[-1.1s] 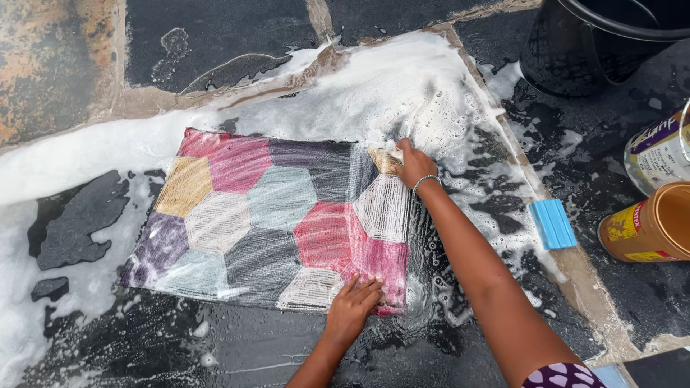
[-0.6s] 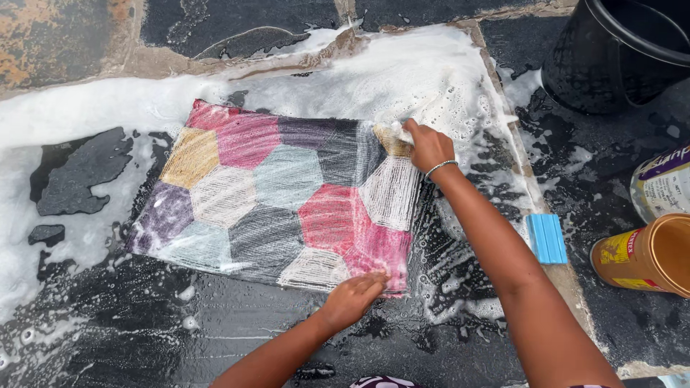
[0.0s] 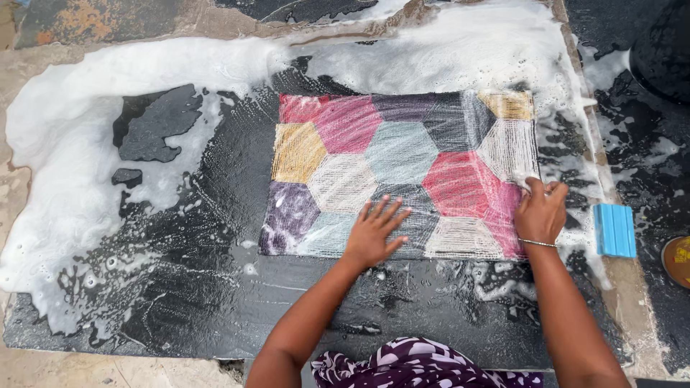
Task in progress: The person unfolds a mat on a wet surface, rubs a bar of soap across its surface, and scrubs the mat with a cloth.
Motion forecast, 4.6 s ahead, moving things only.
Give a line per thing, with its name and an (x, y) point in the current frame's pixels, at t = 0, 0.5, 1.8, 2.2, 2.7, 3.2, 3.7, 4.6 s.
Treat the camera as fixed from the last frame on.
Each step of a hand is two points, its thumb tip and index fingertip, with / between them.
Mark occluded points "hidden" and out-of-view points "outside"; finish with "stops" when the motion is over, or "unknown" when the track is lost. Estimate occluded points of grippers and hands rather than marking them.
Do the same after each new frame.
multicolored hexagon-pattern mat: (401, 176) (403, 170) (393, 171) (389, 163) (406, 180) (401, 174) (403, 169) (399, 174)
small white soapy scrubber: (528, 183) (383, 187) (312, 222) (542, 168) (376, 154) (275, 204) (271, 222) (433, 91)
left hand: (406, 238)/(410, 209) (271, 224)/(258, 228) (265, 226)/(257, 224) (263, 224)/(257, 220) (261, 235)/(246, 212) (257, 234)/(249, 210) stops
right hand: (526, 192)/(530, 179) (380, 192)/(384, 186) (315, 230)/(319, 231) (525, 175)/(531, 174) (385, 158)/(384, 153) (284, 210)/(284, 207) (279, 229)/(283, 225) (429, 101)/(433, 92)

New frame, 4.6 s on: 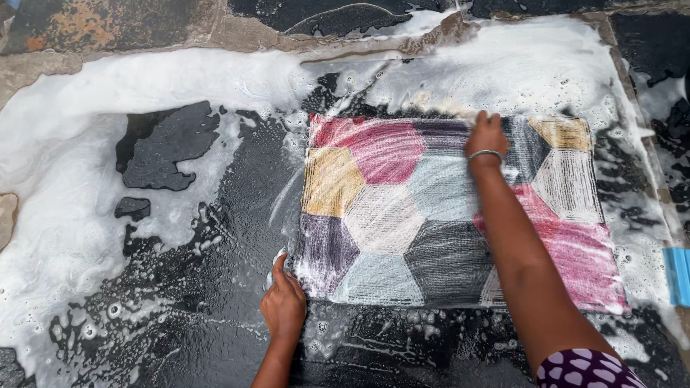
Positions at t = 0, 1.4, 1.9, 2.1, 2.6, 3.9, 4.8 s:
multicolored hexagon-pattern mat: (455, 211) (445, 218) (450, 210) (445, 208) (448, 208) (442, 218) (441, 220)
small white soapy scrubber: (481, 117) (552, 206) (370, 255) (599, 250) (420, 264) (386, 190) (579, 152)
left hand: (289, 274)/(281, 252) (289, 279)/(283, 264) (289, 279)/(281, 263) (289, 276)/(283, 261) (286, 274)/(283, 259) (310, 202)/(298, 212) (305, 190)/(298, 199)
right hand: (476, 128)/(480, 119) (543, 216)/(552, 206) (372, 265)/(372, 263) (589, 257)/(598, 255) (427, 274)/(425, 271) (400, 200)/(397, 198) (559, 155)/(572, 152)

